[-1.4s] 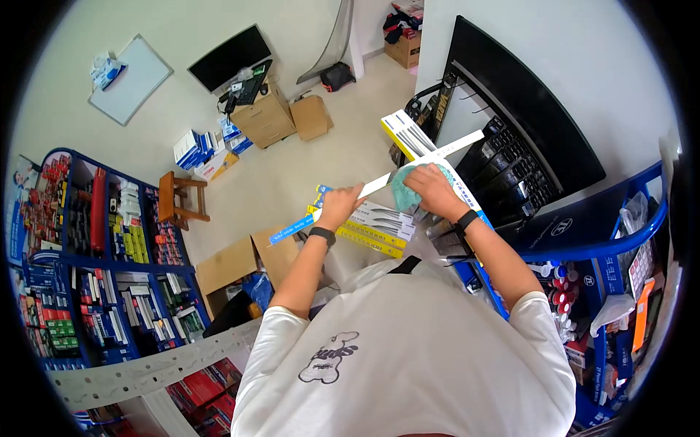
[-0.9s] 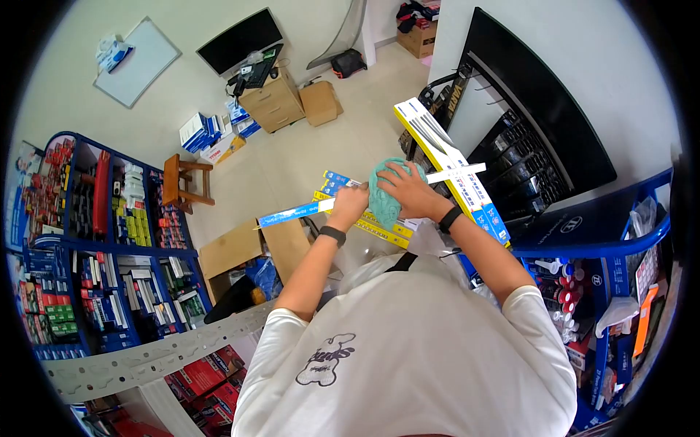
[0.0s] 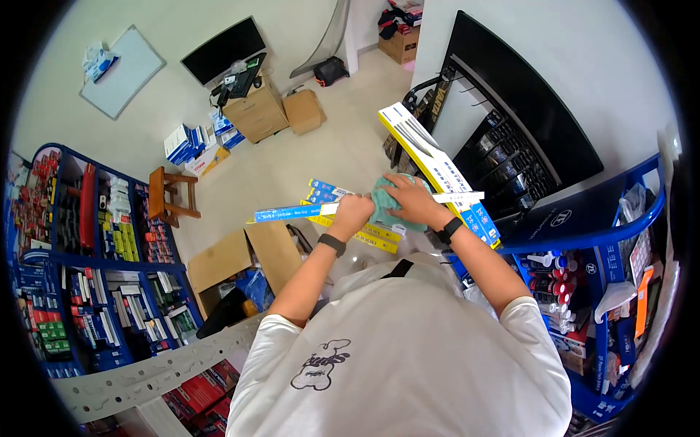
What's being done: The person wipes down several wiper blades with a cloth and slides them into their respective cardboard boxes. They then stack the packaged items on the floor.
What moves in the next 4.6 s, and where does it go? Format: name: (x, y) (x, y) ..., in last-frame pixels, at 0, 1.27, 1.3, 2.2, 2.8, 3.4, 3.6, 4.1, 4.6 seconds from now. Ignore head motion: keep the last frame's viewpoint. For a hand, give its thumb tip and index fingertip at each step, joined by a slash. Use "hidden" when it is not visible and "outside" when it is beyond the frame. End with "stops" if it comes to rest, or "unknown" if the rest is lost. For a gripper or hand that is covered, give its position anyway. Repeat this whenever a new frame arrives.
green cleaning cloth: (394, 200) (453, 192) (454, 193) (506, 182) (530, 163) (525, 165) (526, 165) (532, 165) (532, 165)
long white, blue and yellow wiper blade box: (372, 205) (378, 202) (378, 202) (361, 192) (377, 191) (394, 187) (393, 187) (378, 175) (359, 169)
left hand: (365, 204)/(365, 201) (381, 205)/(389, 193) (381, 206)/(389, 194) (342, 200)/(345, 187) (355, 195)/(359, 182) (370, 192)/(376, 178) (367, 191)/(375, 176) (354, 178)/(365, 164) (353, 170)/(368, 162)
right hand: (386, 213)/(383, 178) (459, 199)/(452, 183) (461, 200)/(454, 183) (508, 192)/(506, 169) (533, 168)/(535, 146) (520, 164)/(528, 144) (520, 164)/(530, 143) (493, 176)/(511, 159) (414, 201)/(419, 185)

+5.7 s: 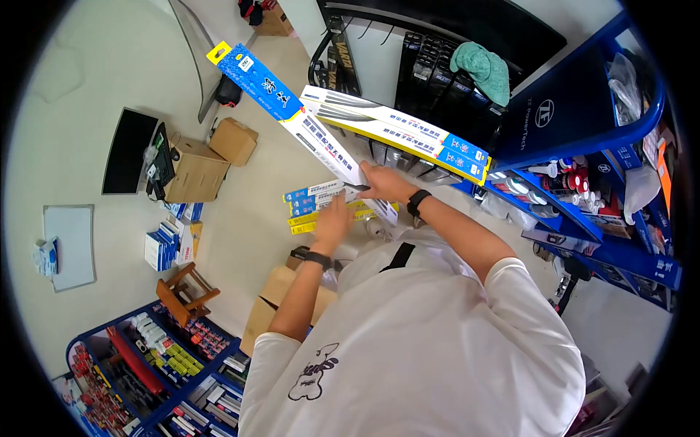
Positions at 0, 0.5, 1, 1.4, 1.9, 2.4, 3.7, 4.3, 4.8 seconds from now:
long white, blue and yellow wiper blade box: (326, 147) (336, 144) (363, 168) (358, 187) (367, 183) (376, 155) (391, 138) stops
left hand: (352, 211)/(342, 191) (356, 199)/(345, 181) (320, 201)/(325, 183) (310, 206)/(320, 188) (319, 190)/(329, 177) (348, 161)/(351, 139) (371, 131)/(378, 116) (368, 137)/(371, 115) (390, 143)/(381, 125)
right hand: (357, 194)/(364, 171) (353, 195)/(359, 177) (395, 170)/(382, 160) (407, 191)/(394, 163) (426, 172)/(415, 156) (440, 165)/(432, 145) (443, 146)/(441, 131) (440, 147)/(437, 128) (439, 150)/(438, 131)

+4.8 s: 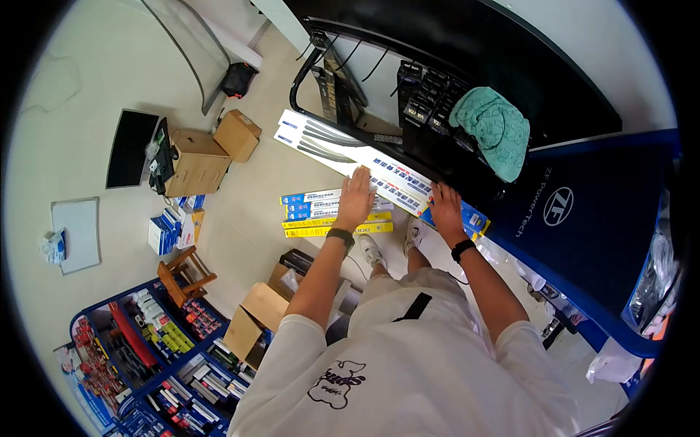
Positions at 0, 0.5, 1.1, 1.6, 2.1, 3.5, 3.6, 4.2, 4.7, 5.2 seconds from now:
long white, blue and yellow wiper blade box: (329, 222) (329, 222) (329, 222) (329, 222) (329, 222) (332, 223) (331, 222) (327, 229) (312, 256) (300, 269)
left hand: (373, 189)/(366, 166) (374, 190)/(368, 168) (346, 239)/(346, 228) (345, 251)/(347, 243) (349, 249)/(350, 242) (350, 247)/(351, 240) (349, 248)/(351, 242) (338, 260)/(340, 253) (319, 268)/(322, 258) (300, 277)/(301, 261)
right hand: (430, 200)/(433, 180) (431, 200)/(435, 180) (394, 229)/(385, 218) (384, 238)/(381, 231) (391, 228)/(391, 226) (381, 221)/(376, 214) (382, 220)/(378, 212) (394, 235)/(394, 228) (396, 259)/(394, 248) (402, 268)/(403, 257)

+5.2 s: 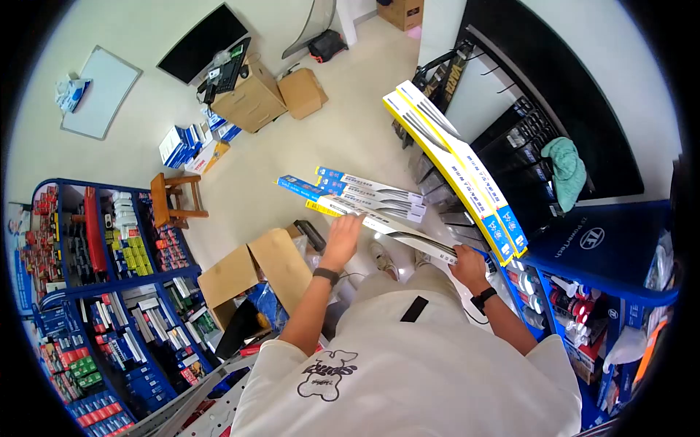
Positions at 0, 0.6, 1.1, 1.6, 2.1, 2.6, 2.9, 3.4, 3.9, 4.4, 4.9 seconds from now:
green cleaning cloth: (565, 170) (565, 170) (562, 157) (563, 156) (449, 177) (428, 179) (448, 164) (507, 175) (474, 179) (460, 183) (456, 183)
long white, blue and yellow wiper blade box: (370, 219) (414, 212) (396, 188) (391, 193) (393, 184) (390, 186) (389, 174) (380, 178) (406, 178) (409, 183) (402, 179)
left hand: (352, 232)/(363, 216) (363, 214)/(371, 202) (350, 206)/(354, 191) (348, 207)/(354, 190) (369, 197)/(372, 177) (373, 191)/(375, 181) (363, 188)/(374, 169) (345, 188)/(361, 169) (376, 188)/(387, 170) (391, 195)/(382, 172) (382, 187)/(378, 167)
right hand: (451, 260)/(455, 250) (504, 211)/(500, 194) (556, 167)/(577, 155) (561, 171)/(575, 156) (463, 196)/(455, 169) (410, 182)/(395, 162) (442, 168)/(431, 157) (507, 178)/(497, 162) (468, 181)/(457, 166) (452, 188)/(442, 174) (452, 188)/(439, 176)

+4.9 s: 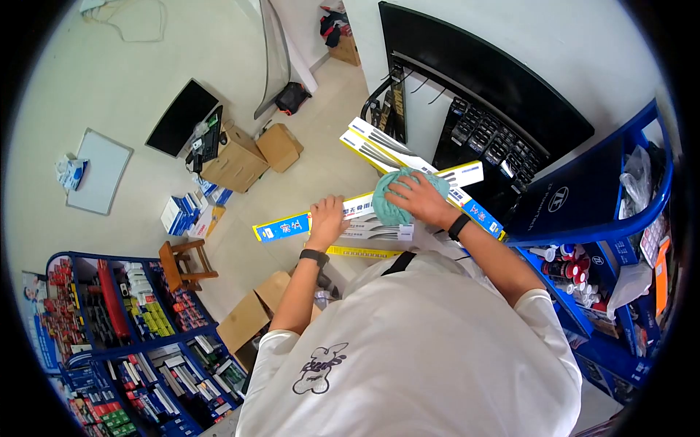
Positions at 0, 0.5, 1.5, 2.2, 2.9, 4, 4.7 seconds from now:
green cleaning cloth: (405, 194) (380, 200) (398, 192) (463, 187) (420, 186) (397, 200) (381, 188)
long white, blue and yellow wiper blade box: (369, 204) (368, 205) (369, 204) (343, 214) (350, 190) (387, 163) (360, 198)
left hand: (350, 215)/(341, 199) (354, 214)/(350, 196) (354, 207)/(358, 190) (324, 222)/(326, 208) (335, 201)/(341, 187) (353, 190)/(348, 177) (345, 202)/(341, 197)
right hand: (404, 199)/(388, 193) (386, 208)/(361, 202) (391, 195)/(378, 183) (460, 188)/(446, 174) (413, 189)/(398, 171) (408, 202)/(393, 186) (371, 191)/(348, 186)

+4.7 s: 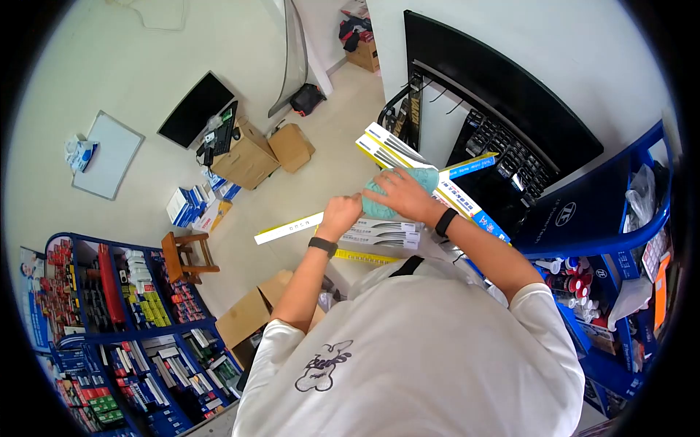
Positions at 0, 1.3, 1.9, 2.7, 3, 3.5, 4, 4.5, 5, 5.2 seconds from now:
green cleaning cloth: (397, 192) (440, 203) (437, 206) (448, 192) (444, 193) (478, 194) (472, 197) (440, 190) (409, 198) (406, 196)
long white, blue and yellow wiper blade box: (374, 201) (381, 213) (396, 205) (411, 195) (403, 192) (372, 195) (367, 200) (379, 186) (351, 175) (356, 165)
left hand: (359, 204)/(356, 199) (368, 219)/(371, 207) (392, 212)/(380, 195) (404, 202)/(404, 185) (397, 191)/(398, 184) (367, 194)/(376, 185) (370, 199)/(374, 192) (383, 206)/(386, 197) (393, 208)/(394, 187) (391, 207)/(389, 187)
right hand: (387, 195)/(365, 188) (429, 204)/(413, 191) (436, 207)/(416, 195) (443, 194)/(423, 170) (437, 191)/(426, 171) (473, 194)/(464, 179) (469, 199)/(459, 180) (436, 192)/(424, 171) (403, 202)/(406, 175) (402, 200)/(406, 169)

